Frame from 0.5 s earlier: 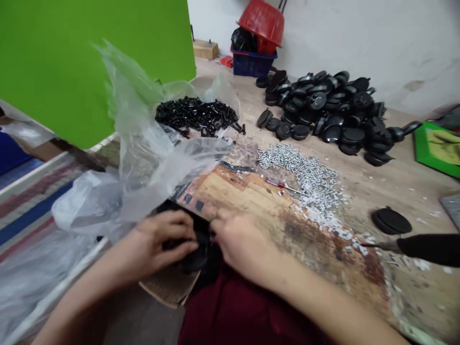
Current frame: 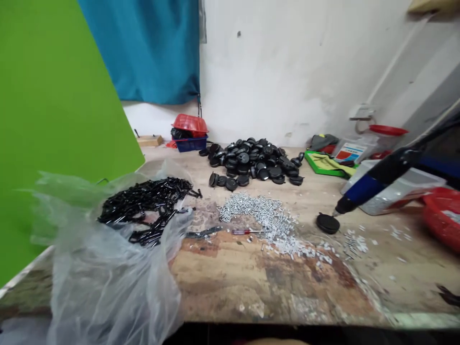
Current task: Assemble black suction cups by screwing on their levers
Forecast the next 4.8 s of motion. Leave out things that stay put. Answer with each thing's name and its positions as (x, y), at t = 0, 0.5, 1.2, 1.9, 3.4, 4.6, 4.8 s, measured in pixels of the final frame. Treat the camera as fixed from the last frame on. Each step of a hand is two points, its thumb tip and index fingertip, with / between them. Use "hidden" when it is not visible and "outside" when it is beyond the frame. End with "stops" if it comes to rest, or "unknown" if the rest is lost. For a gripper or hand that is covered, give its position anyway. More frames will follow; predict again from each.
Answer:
black suction cup: hidden hidden hidden (282, 268) (264, 270) stops
black suction cup: hidden hidden (220, 182) (244, 275) hidden (261, 277) (261, 277)
clear plastic bag of levers: (119, 244) (119, 244) (119, 244) (119, 244) (119, 248) (118, 223) (115, 220)

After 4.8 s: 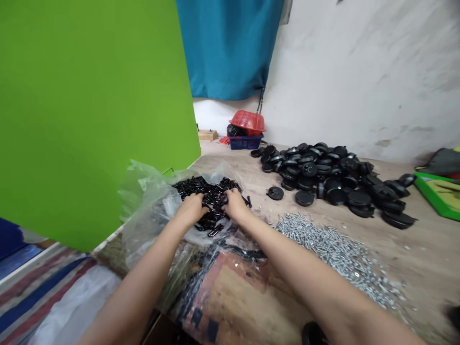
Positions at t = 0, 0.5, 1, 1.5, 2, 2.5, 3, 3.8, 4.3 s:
handful of black levers: (214, 201) (216, 195) (215, 193) (217, 189) (260, 252) (264, 271) (268, 251) (280, 266) (266, 264)
left hand: (207, 206)/(206, 199) (220, 203)/(214, 185) (219, 204)/(216, 182) (221, 197)/(221, 181) (264, 267)/(264, 238) (281, 288)/(283, 261) (290, 287)/(291, 277) (305, 289)/(306, 281) (309, 283)/(307, 271)
right hand: (221, 202)/(223, 195) (219, 194)/(220, 189) (215, 193)/(215, 190) (217, 198)/(213, 184) (266, 268)/(257, 234) (290, 304)/(281, 258) (300, 288)/(287, 271) (303, 285)/(301, 280) (321, 284)/(317, 282)

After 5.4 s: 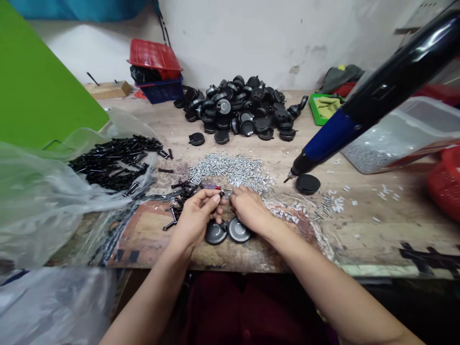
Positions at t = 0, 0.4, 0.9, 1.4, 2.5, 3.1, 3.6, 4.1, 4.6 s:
black suction cup: (239, 230) (239, 230) (239, 230) (239, 230) (238, 236) (243, 238) (248, 249) (248, 250) (241, 232)
black lever: (220, 196) (226, 201) (242, 209) (244, 220) (253, 231) hidden hidden hidden hidden
left hand: (222, 198)/(221, 195) (227, 204)/(223, 198) (241, 209)/(236, 204) (242, 226)/(244, 222) (245, 238)/(250, 233) (243, 234)/(249, 224) (245, 242)/(250, 232) (242, 243)/(250, 233) (241, 242)/(249, 231)
right hand: (234, 204)/(230, 209) (235, 196)/(237, 196) (247, 207)/(246, 205) (253, 224)/(242, 215) (253, 234)/(247, 228) (261, 246)/(266, 218) (251, 269)/(249, 227) (249, 277)/(249, 227) (250, 235)/(239, 217)

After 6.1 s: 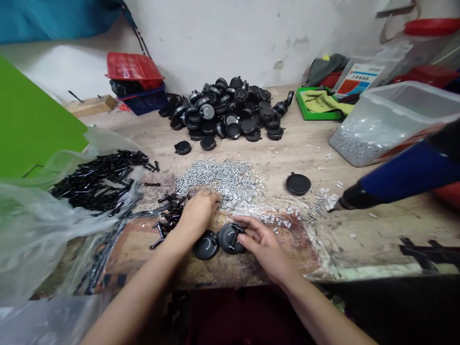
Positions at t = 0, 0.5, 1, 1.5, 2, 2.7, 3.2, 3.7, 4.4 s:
black suction cup: (231, 238) (238, 231) (237, 239) (242, 247) (239, 259) (238, 255) (234, 253) (188, 231) (185, 224)
black lever: (234, 240) (245, 236) (242, 249) (246, 255) (246, 263) (247, 262) (244, 258) (179, 222) (176, 212)
left hand: (218, 203)/(219, 205) (227, 216)/(229, 212) (234, 234)/(236, 230) (234, 246)/(239, 240) (232, 259)/(239, 250) (232, 263)/(243, 247) (233, 271)/(239, 244) (199, 232)/(191, 213) (183, 222)/(187, 212)
right hand: (237, 237)/(234, 219) (247, 229)/(248, 207) (247, 239)/(247, 205) (251, 242)/(244, 203) (246, 252)/(247, 206) (244, 251)/(248, 208) (242, 248)/(248, 208) (214, 207)/(208, 205) (202, 191)/(197, 194)

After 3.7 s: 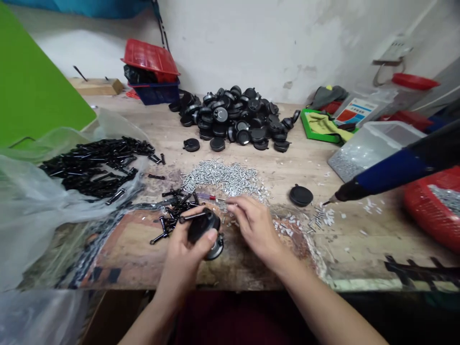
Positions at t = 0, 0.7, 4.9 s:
blue and black electric screwdriver: (410, 163) (410, 163) (421, 287)
black suction cup: (203, 227) (199, 220) (246, 262)
black lever: (194, 217) (192, 207) (246, 245)
left hand: (214, 229)/(206, 209) (199, 218)/(202, 208) (267, 265)/(253, 256)
right hand: (229, 206)/(221, 204) (216, 189)/(210, 192) (309, 255)/(366, 219)

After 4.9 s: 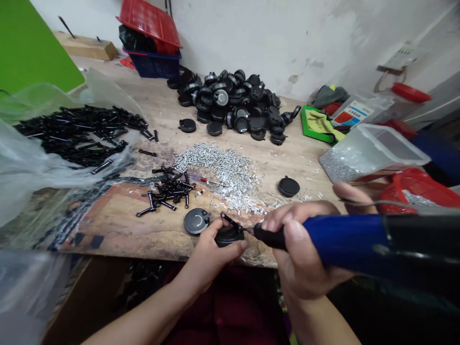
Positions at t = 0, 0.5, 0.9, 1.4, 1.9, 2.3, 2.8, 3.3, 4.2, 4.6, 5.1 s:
blue and black electric screwdriver: (374, 244) (349, 167) stops
black suction cup: (229, 237) (220, 234) (220, 252) (217, 239) (224, 236) (229, 234) (218, 235) (227, 232) (228, 227) stops
black lever: (231, 222) (222, 220) (219, 236) (222, 232) (229, 227) (231, 227) (219, 227) (228, 227) (230, 226) (230, 226) hidden
left hand: (248, 240)/(237, 233) (240, 244)/(235, 228) (233, 255)/(231, 233) (209, 251)/(212, 230) (207, 230)/(204, 212) (206, 231)/(205, 214) (216, 243)/(223, 220) (227, 246)/(231, 224) (196, 187)/(198, 188) (200, 179)/(200, 178) (224, 204)/(226, 198)
right hand: (286, 221)/(341, 189) (258, 229)/(281, 207) (229, 236)/(218, 231) (228, 236)/(218, 230) (234, 230)/(226, 225) (239, 231)/(231, 225) (226, 231)/(215, 221) (230, 229)/(226, 217) (220, 193)/(220, 200) (226, 185)/(222, 188) (229, 206)/(230, 198)

